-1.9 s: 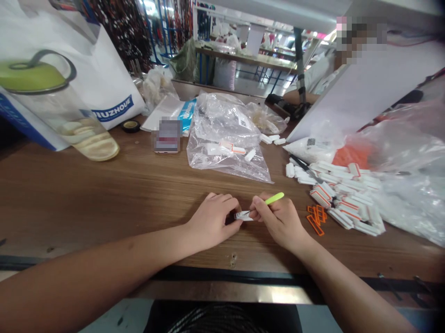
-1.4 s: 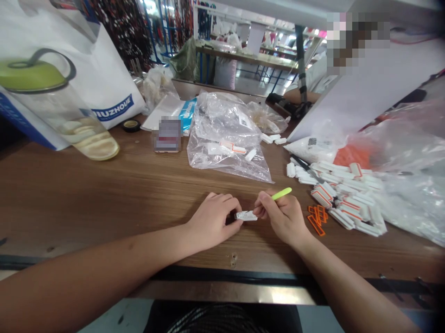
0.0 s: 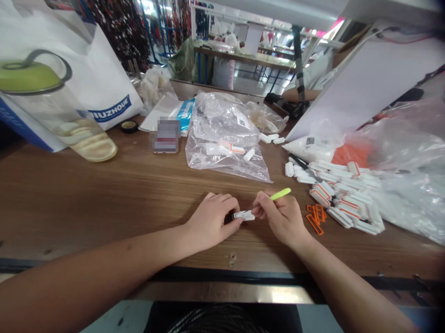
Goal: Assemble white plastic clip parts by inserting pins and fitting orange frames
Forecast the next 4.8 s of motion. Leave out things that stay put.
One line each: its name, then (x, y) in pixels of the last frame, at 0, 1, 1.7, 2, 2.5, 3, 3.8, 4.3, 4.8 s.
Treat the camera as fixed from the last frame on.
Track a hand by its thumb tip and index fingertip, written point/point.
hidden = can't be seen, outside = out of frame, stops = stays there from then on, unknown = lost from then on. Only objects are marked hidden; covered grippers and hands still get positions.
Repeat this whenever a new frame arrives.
lime-green handled pointed tool: (272, 198) (266, 200) (271, 197) (271, 196) (272, 198) (265, 204) (270, 198) stops

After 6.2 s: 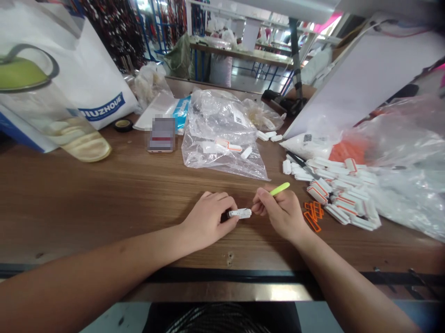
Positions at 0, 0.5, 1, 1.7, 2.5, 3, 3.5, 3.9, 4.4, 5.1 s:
lime-green handled pointed tool: (271, 193) (267, 194) (274, 195) (270, 195) (266, 196) (271, 193) (270, 193) (271, 192) (272, 192) (263, 199)

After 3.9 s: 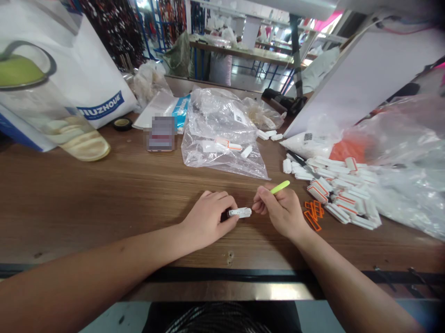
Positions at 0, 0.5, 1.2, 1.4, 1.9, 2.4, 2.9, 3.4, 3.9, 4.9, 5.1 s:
lime-green handled pointed tool: (272, 191) (272, 191) (264, 198) (275, 193) (270, 193) (264, 198) (273, 191) (271, 192) (267, 196) (265, 197) (273, 194)
right hand: (259, 188)/(256, 203) (259, 188)/(255, 204) (253, 194)/(251, 208) (260, 189)/(256, 205) (258, 189)/(255, 206) (253, 197)/(253, 212) (259, 188)/(257, 203) (258, 188)/(256, 204) (257, 192)/(254, 207) (254, 193)/(254, 211) (260, 190)/(257, 207)

